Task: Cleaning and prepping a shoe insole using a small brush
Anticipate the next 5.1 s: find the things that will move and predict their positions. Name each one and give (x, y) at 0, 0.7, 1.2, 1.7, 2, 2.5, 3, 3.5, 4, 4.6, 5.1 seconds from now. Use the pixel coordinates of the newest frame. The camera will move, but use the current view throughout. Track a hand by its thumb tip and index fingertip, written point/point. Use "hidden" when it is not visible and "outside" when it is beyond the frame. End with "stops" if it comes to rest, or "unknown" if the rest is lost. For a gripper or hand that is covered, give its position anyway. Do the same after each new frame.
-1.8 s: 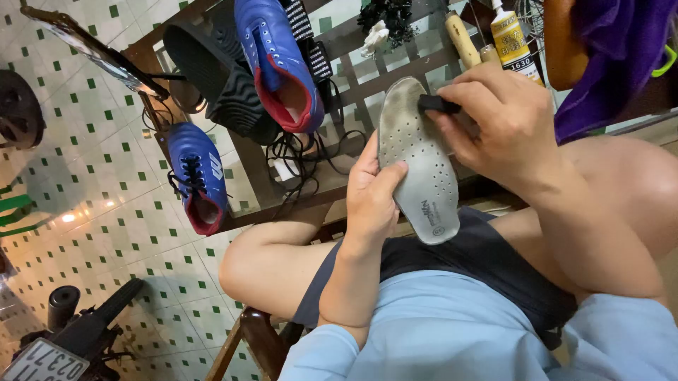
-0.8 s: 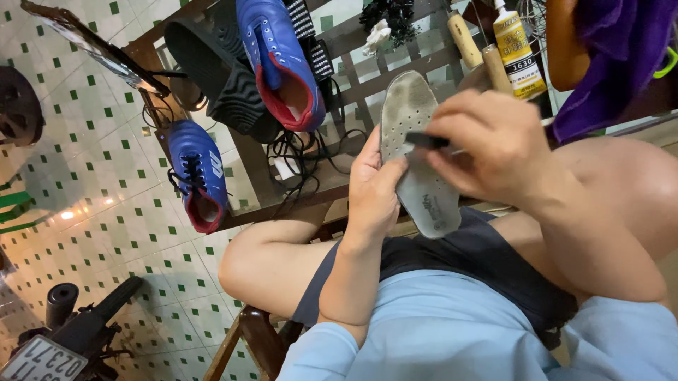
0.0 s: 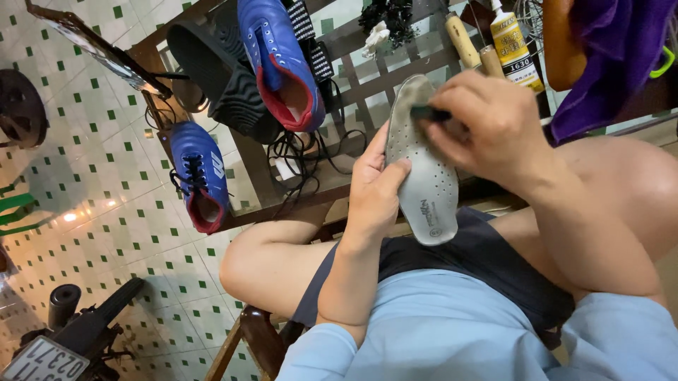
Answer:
gray perforated shoe insole: (423, 161) (426, 166) (427, 171) (427, 173) (428, 172) (424, 176) (427, 175) stops
small black brush: (430, 113) (443, 91) (433, 101) (436, 115) (441, 107) (422, 125) (418, 134) (437, 96) (427, 122) (444, 88) (437, 100)
left hand: (410, 160)/(404, 114) (412, 163)/(415, 120) (414, 168)/(406, 113) (418, 171)/(403, 118) (419, 178)/(416, 113) (408, 158)/(404, 104) (415, 166)/(402, 98) (424, 169)/(418, 113) (420, 165)/(421, 116) (426, 169)/(418, 109) (424, 167)/(416, 116)
right hand: (427, 119)/(439, 104) (438, 93)/(450, 84) (427, 104)/(441, 95) (425, 121)/(444, 109) (433, 116)/(445, 105) (414, 132)/(430, 115) (408, 138)/(424, 126) (428, 99)/(447, 85) (418, 126)/(436, 113) (436, 92)/(453, 81) (427, 103)/(441, 92)

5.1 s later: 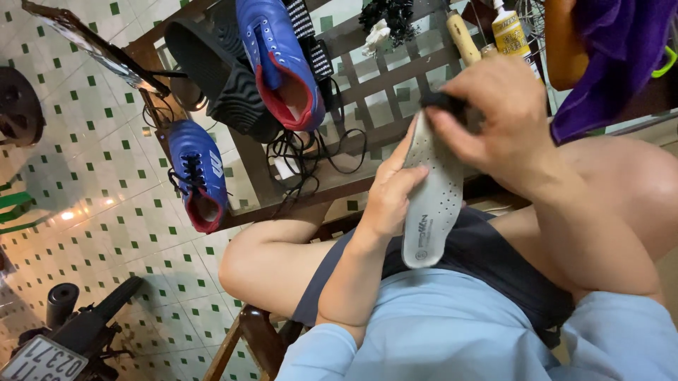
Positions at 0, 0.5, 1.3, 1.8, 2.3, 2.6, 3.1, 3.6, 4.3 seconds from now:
gray perforated shoe insole: (435, 178) (436, 178) (429, 172) (423, 172) (415, 173) (411, 170) (404, 165) (403, 162) (417, 164)
small black brush: (442, 102) (438, 107) (454, 92) (460, 72) (445, 81) (420, 123) (417, 145) (430, 131) (427, 103)
left hand: (427, 169)/(419, 117) (424, 166)/(422, 117) (417, 158)/(408, 100) (409, 163)/(407, 112) (397, 159)/(406, 126) (393, 159)/(401, 130) (384, 152)/(387, 134) (382, 151)/(389, 134) (398, 157)/(402, 129)
right hand: (432, 105)/(446, 94) (428, 112)/(444, 100) (448, 96)/(458, 89) (451, 75)/(471, 72) (436, 87)/(453, 80) (411, 126)/(426, 118) (406, 150)/(423, 133) (425, 135)/(432, 124) (421, 108)/(431, 97)

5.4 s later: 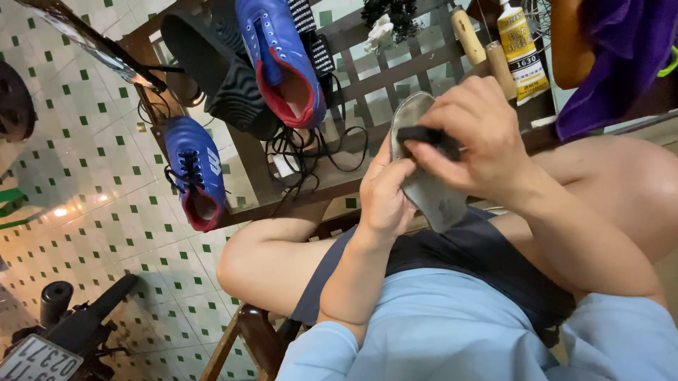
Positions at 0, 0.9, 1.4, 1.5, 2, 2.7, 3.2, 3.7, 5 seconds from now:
gray perforated shoe insole: (426, 169) (432, 160) (432, 160) (419, 155) (439, 142) (426, 133) (413, 130) (426, 102) (424, 96)
small black brush: (420, 134) (450, 93) (456, 75) (458, 81) (467, 129) (440, 113) (434, 114) (417, 135) (442, 108)
left hand: (415, 162)/(417, 119) (417, 149)/(413, 109) (421, 157)/(417, 116) (407, 147)/(410, 113) (412, 152)/(416, 133) (417, 154)/(411, 116) (417, 153)/(412, 115) (407, 151)/(393, 108) (407, 176)/(386, 101)
right hand: (407, 140)/(426, 127) (442, 98)/(461, 93) (445, 82)/(463, 77) (453, 87)/(464, 85) (459, 144)/(460, 125) (422, 110)/(448, 105) (417, 113)/(440, 111) (403, 135)/(426, 133) (437, 115)/(443, 112)

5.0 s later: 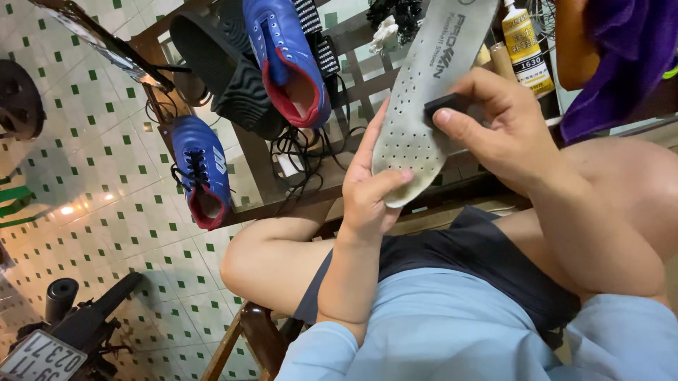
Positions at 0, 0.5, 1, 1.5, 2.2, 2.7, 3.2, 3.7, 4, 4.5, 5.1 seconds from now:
gray perforated shoe insole: (427, 95) (427, 105) (429, 119) (429, 120) (410, 129) (408, 128) (421, 134) (462, 84) (475, 73) (474, 77) (437, 120)
small black brush: (445, 107) (432, 123) (435, 124) (443, 108) (429, 111) (412, 137) (437, 101) (493, 68) (510, 58) (505, 68) (459, 96)
left hand: (410, 174)/(389, 101) (423, 180)/(405, 114) (424, 184)/(409, 121) (421, 181)/(409, 122) (378, 158)/(402, 92) (386, 137)/(398, 97) (393, 141)/(413, 104) (70, 94)/(84, 65) (63, 76)/(107, 50) (130, 130)/(118, 102) (382, 164)/(432, 80)
right hand: (439, 114)/(446, 111) (418, 126)/(438, 113) (419, 121)/(442, 118) (428, 108)/(456, 106) (425, 120)/(432, 117) (407, 142)/(418, 126) (432, 101)/(438, 104) (489, 69)/(498, 66) (509, 59)/(517, 54) (503, 67)/(513, 66) (455, 101)/(464, 95)

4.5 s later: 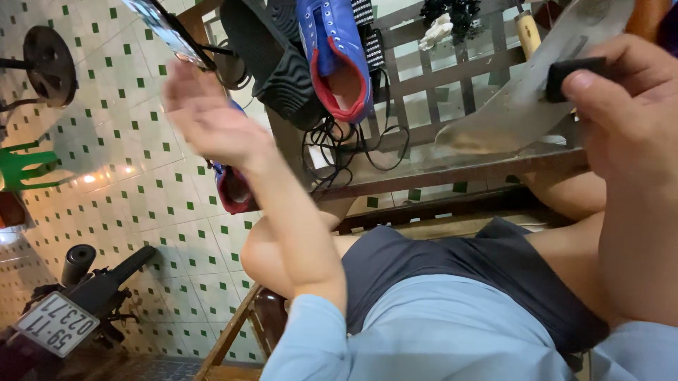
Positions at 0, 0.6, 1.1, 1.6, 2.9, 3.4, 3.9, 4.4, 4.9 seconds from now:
gray perforated shoe insole: (536, 85) (493, 126) (469, 134) (471, 137) (473, 136) (475, 139) (474, 134) stops
small black brush: (573, 77) (520, 103) (485, 148) (477, 150) (497, 113) (518, 91) (506, 109) (489, 130) (497, 117)
left hand: (177, 106)/(169, 77) (438, 167)/(489, 84) (457, 155)/(470, 105) (453, 165)/(471, 113) (458, 166)/(477, 135) stops
right hand: (572, 77)/(582, 77) (514, 108)/(524, 102) (472, 159)/(485, 141) (467, 149)/(488, 139) (482, 117)/(506, 106) (506, 96)/(537, 87) (494, 113)/(515, 102) (477, 130)/(500, 122) (484, 125)/(504, 113)

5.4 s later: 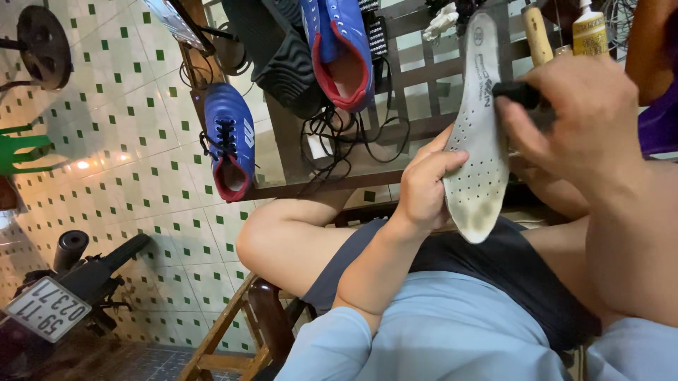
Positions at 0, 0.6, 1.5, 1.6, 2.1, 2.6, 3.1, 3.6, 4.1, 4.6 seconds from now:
small black brush: (516, 93) (516, 107) (503, 119) (508, 107) (518, 100) (530, 86) (523, 96) (502, 119) (515, 107) (529, 91)
right hand: (502, 99)/(528, 87) (499, 115)/(523, 102) (488, 126)/(511, 114) (493, 117)/(513, 102) (504, 105)/(521, 92) (515, 92)/(552, 95) (508, 104)/(528, 95) (493, 126)/(510, 115) (498, 112)/(520, 104) (511, 94)/(535, 86)

